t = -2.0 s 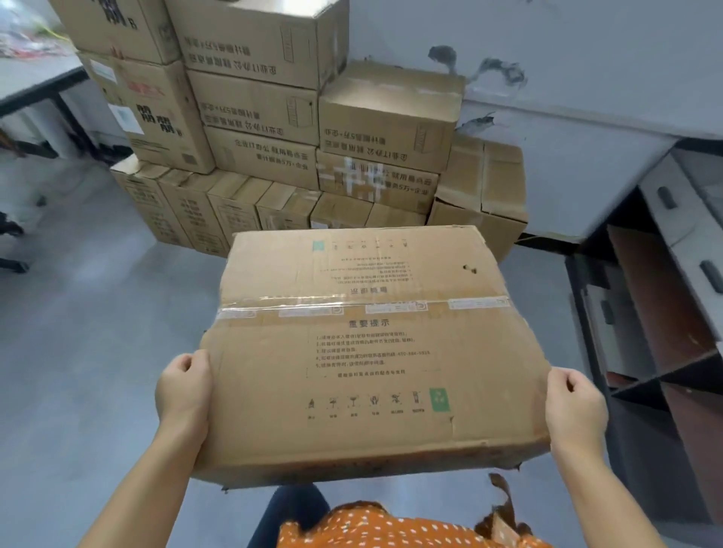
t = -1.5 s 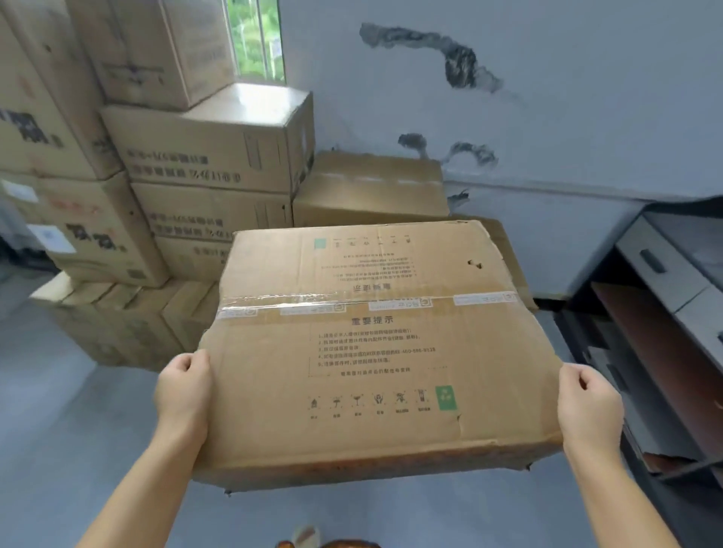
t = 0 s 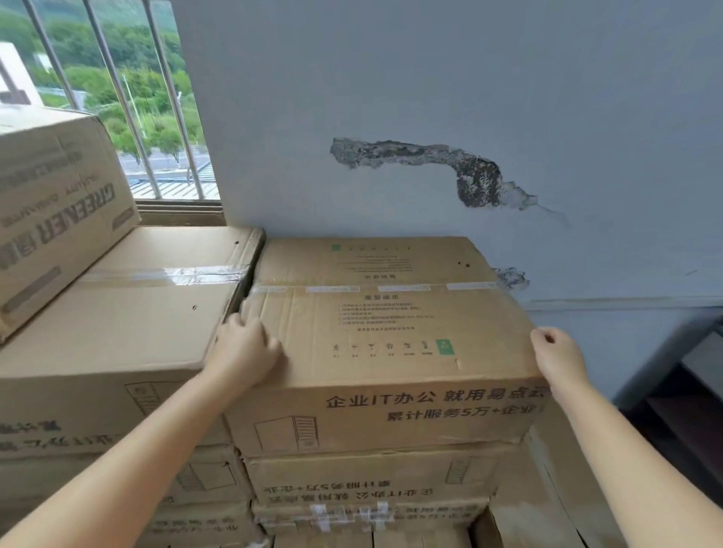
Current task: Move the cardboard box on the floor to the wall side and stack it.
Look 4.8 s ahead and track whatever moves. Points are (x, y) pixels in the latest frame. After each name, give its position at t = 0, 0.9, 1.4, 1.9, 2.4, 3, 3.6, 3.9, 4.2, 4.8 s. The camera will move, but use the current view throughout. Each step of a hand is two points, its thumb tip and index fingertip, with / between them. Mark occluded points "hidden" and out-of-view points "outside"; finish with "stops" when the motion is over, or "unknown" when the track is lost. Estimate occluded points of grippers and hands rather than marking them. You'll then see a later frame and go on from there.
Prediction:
large flat cardboard box with green mark: (386, 339) (371, 360) (371, 360) hidden hidden hidden hidden hidden hidden hidden
left hand: (270, 332)/(256, 335) (261, 394)/(267, 357) outside outside unknown
right hand: (538, 330)/(531, 333) (531, 414)/(562, 387) outside unknown

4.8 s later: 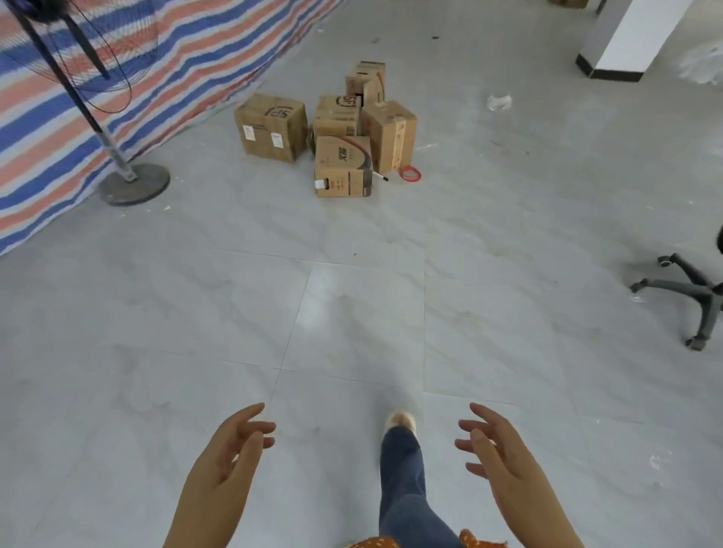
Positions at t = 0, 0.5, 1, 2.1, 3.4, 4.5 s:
cardboard box with red and black swoosh and handle hole: (343, 167) (343, 167) (343, 167) (343, 167) (344, 171) (332, 78)
left hand: (255, 438)/(271, 411) (335, 217)/(342, 200) (319, 138)/(324, 132) (312, 62)/(313, 59) (316, 166)/(315, 174) (296, 54)/(295, 59)
right hand: (471, 431)/(465, 407) (456, 205)/(451, 196) (423, 143)/(420, 136) (383, 59)/(381, 60) (368, 166)/(369, 170) (365, 60)/(361, 62)

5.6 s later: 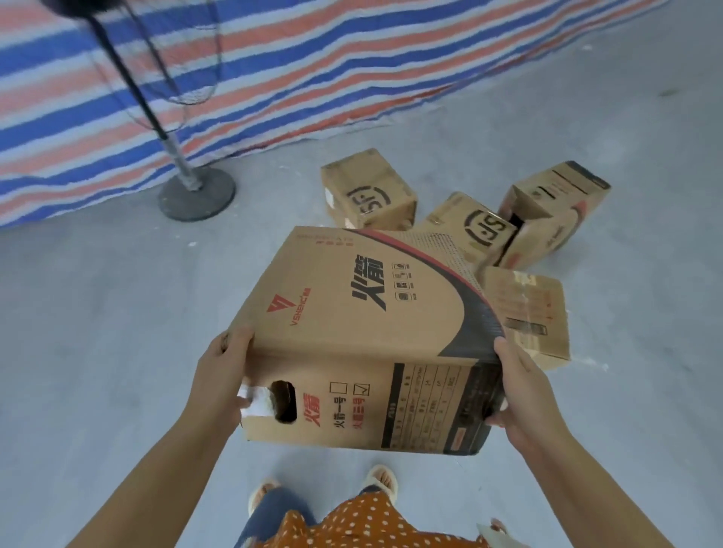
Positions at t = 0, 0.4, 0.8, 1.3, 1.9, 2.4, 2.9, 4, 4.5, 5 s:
cardboard box with red and black swoosh and handle hole: (371, 337) (202, 460) outside hidden hidden hidden hidden hidden hidden hidden
left hand: (247, 328)/(251, 337) (27, 543)/(33, 546) outside unknown
right hand: (498, 338)/(480, 341) (341, 379)/(325, 401) outside outside unknown

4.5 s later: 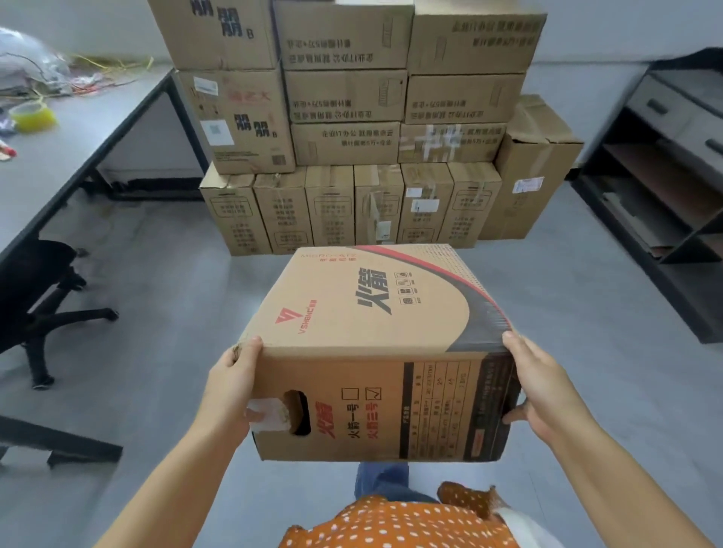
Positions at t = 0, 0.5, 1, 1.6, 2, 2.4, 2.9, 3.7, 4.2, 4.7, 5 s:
cardboard box with red and black swoosh and handle hole: (381, 350) (385, 188) outside outside outside outside outside outside hidden hidden hidden
left hand: (252, 336)/(256, 340) (293, 159)/(298, 161) outside outside outside outside outside outside (383, 86)/(392, 86) (321, 189)/(323, 195) (286, 226)/(282, 232)
right hand: (506, 332)/(485, 340) (485, 132)/(471, 126) outside outside outside outside outside (439, 2)/outside (395, 148)/(413, 146) (162, 258)/(165, 274) (115, 279)/(110, 296)

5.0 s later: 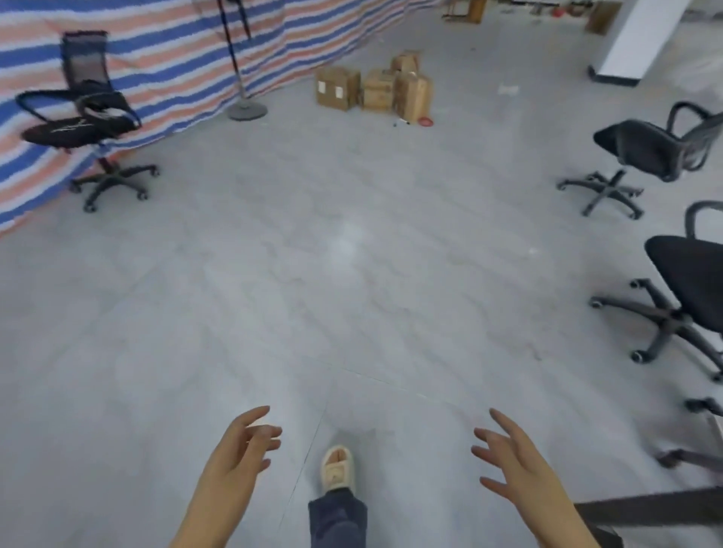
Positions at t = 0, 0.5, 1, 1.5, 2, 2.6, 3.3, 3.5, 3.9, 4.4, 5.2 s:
left hand: (266, 429)/(275, 411) (256, 292)/(265, 282) (273, 209)/(282, 207) (287, 145)/(292, 141) (295, 87)/(299, 85) (356, 62)/(359, 60) (377, 34)/(379, 35) (381, 34)/(383, 34) (399, 27)/(400, 28) (412, 24)/(412, 26) (411, 27)/(411, 30)
right hand: (487, 433)/(484, 409) (440, 296)/(443, 282) (424, 232)/(426, 228) (400, 149)/(400, 147) (383, 103)/(384, 104) (431, 75)/(430, 77) (436, 50)/(437, 53) (437, 47)/(438, 53) (452, 35)/(452, 40) (459, 29)/(459, 31) (446, 25)/(445, 28)

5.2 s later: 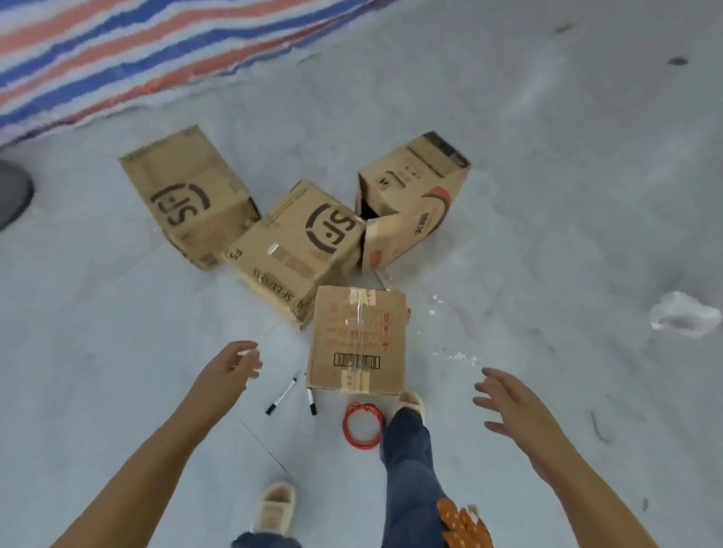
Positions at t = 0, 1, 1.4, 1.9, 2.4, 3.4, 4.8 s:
small taped cardboard box with red print and barcode: (358, 339) (358, 367) (373, 352) (357, 316) (267, 462) outside hidden
left hand: (253, 351)/(261, 347) (327, 286)/(330, 301) (334, 315)/(332, 319) (270, 320)/(272, 322) outside unknown
right hand: (487, 380)/(479, 369) (403, 296)/(395, 317) (422, 318)/(423, 329) (445, 299)/(434, 294) (356, 405)/(338, 397) unknown

